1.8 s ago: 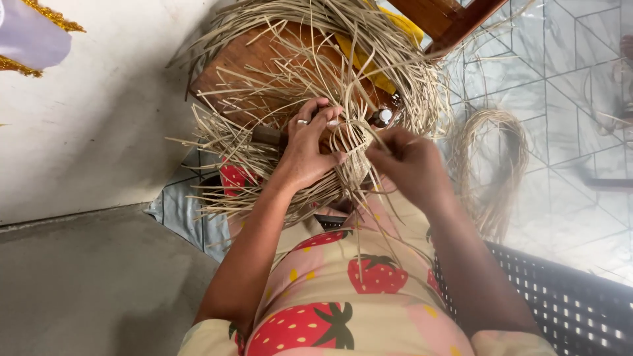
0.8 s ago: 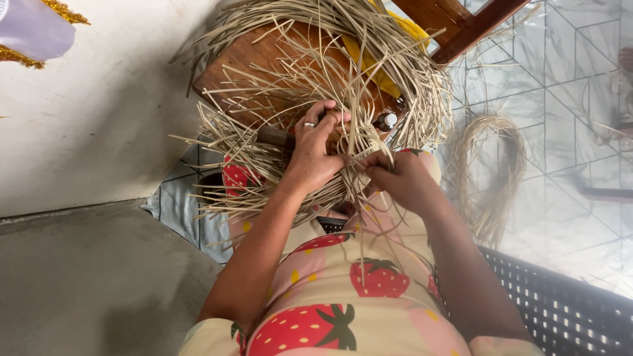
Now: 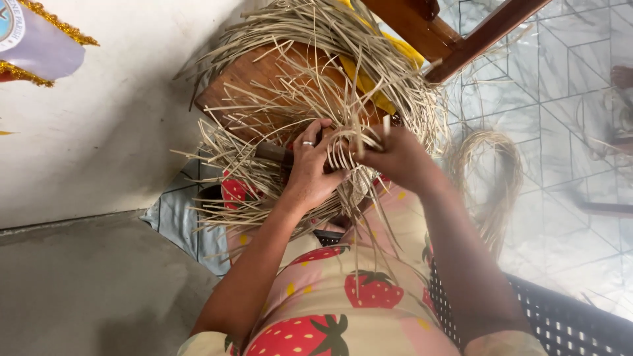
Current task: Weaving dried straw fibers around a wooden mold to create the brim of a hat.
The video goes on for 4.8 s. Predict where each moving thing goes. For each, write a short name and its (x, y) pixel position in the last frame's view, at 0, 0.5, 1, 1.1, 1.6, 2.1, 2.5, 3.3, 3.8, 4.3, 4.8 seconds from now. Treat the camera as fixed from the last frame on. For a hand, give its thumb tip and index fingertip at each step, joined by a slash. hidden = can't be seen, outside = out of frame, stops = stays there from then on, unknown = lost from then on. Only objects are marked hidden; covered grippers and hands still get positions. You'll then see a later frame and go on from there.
right hand: (361, 161)/(358, 157) (341, 159)/(346, 150) (359, 200)/(362, 190) (362, 192)/(367, 180) (362, 204)/(371, 228) (360, 184)/(358, 185) (360, 156)/(357, 159) (347, 156)/(355, 152) (370, 176)/(374, 171) (382, 181)/(373, 177) (363, 193)/(366, 190)

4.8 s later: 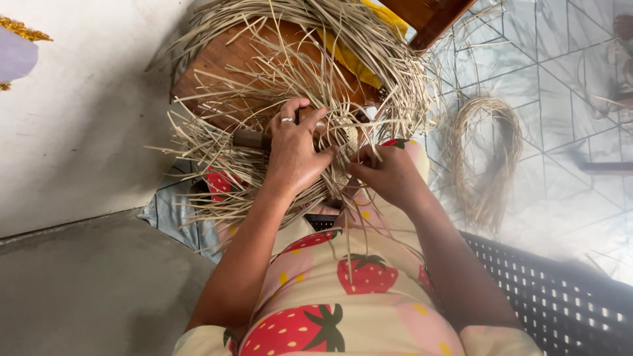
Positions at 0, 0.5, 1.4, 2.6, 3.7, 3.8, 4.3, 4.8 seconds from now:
left hand: (334, 152)/(324, 114) (333, 151)/(324, 121) (337, 149)/(327, 117) (336, 149)/(329, 115) (340, 142)/(325, 90) (341, 143)/(319, 75) (335, 144)/(321, 68) (337, 146)/(320, 70)
right hand: (349, 173)/(353, 170) (338, 135)/(338, 137) (318, 135)/(336, 136) (365, 142)/(372, 134) (348, 114)/(356, 109) (345, 123)/(345, 124) (327, 117)/(337, 121) (334, 114)/(352, 122)

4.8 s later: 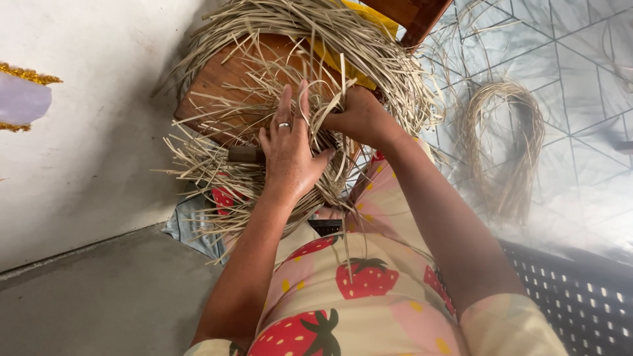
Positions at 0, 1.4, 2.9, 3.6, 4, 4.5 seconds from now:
left hand: (329, 154)/(302, 82) (329, 157)/(310, 82) (335, 154)/(308, 97) (325, 142)/(328, 119) (321, 139)/(305, 95) (321, 143)/(298, 82)
right hand: (325, 123)/(343, 129) (320, 127)/(326, 124) (324, 138)/(323, 132) (339, 133)/(353, 138) (325, 132)/(323, 127) (329, 143)/(332, 137)

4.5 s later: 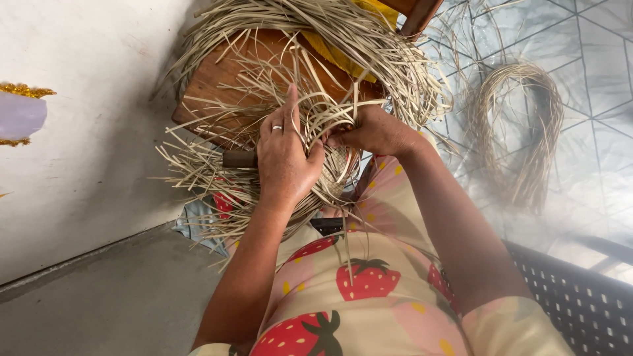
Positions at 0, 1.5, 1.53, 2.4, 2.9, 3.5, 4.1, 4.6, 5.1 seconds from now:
partly woven straw hat on a wooden mold: (327, 152) (328, 161) (326, 164) (325, 154) (317, 159) (313, 158) (310, 161) (311, 156) (315, 156)
left hand: (317, 146)/(289, 84) (345, 140)/(342, 133) (343, 141)/(339, 133) (314, 165)/(318, 163) (299, 189)/(279, 189) (285, 206)/(277, 203) (291, 154)/(293, 161) (296, 159)/(290, 171) (146, 85)/(138, 56)
right hand: (325, 146)/(329, 138) (345, 207)/(336, 177) (338, 204)/(342, 166) (345, 160)/(340, 149) (320, 170)/(323, 160) (302, 180)/(306, 172) (305, 180)/(313, 171) (308, 179)/(321, 168) (305, 180)/(317, 172)

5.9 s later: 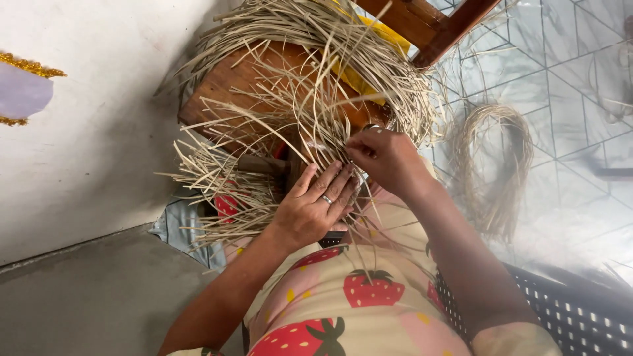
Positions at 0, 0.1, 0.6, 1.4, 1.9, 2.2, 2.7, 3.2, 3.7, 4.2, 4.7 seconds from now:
left hand: (357, 213)/(355, 181) (359, 214)/(356, 181) (355, 205)/(356, 182) (355, 208)/(357, 183) (355, 208)/(355, 187) (358, 204)/(356, 189) (362, 203)/(360, 189) (362, 208)/(364, 183) (381, 234)/(391, 213) (335, 180)/(330, 177) (326, 184)/(320, 179)
right hand: (347, 152)/(349, 147) (341, 146)/(343, 138) (350, 142)/(338, 143) (344, 156)/(343, 154) (351, 159)/(347, 161) (352, 154)/(352, 154) (352, 155)/(351, 160) (341, 152)/(345, 154) (322, 256)/(311, 255) (351, 163)/(351, 152) (340, 167)/(337, 163)

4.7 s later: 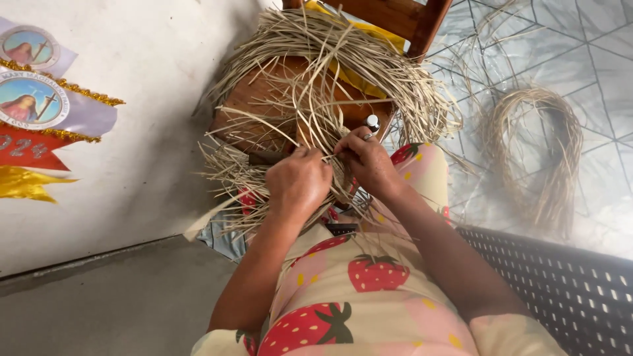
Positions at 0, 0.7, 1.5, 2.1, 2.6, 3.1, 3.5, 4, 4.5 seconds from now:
left hand: (324, 168)/(318, 164) (327, 168)/(322, 164) (318, 179)/(302, 170) (266, 203)/(269, 203) (275, 186)/(276, 175) (277, 216)/(284, 215) (128, 266)/(128, 259) (285, 179)/(289, 179) (166, 196)/(166, 184)
right hand: (340, 154)/(337, 150) (345, 159)/(345, 152) (333, 170)/(328, 161) (334, 171)/(327, 161) (319, 185)/(309, 171) stops

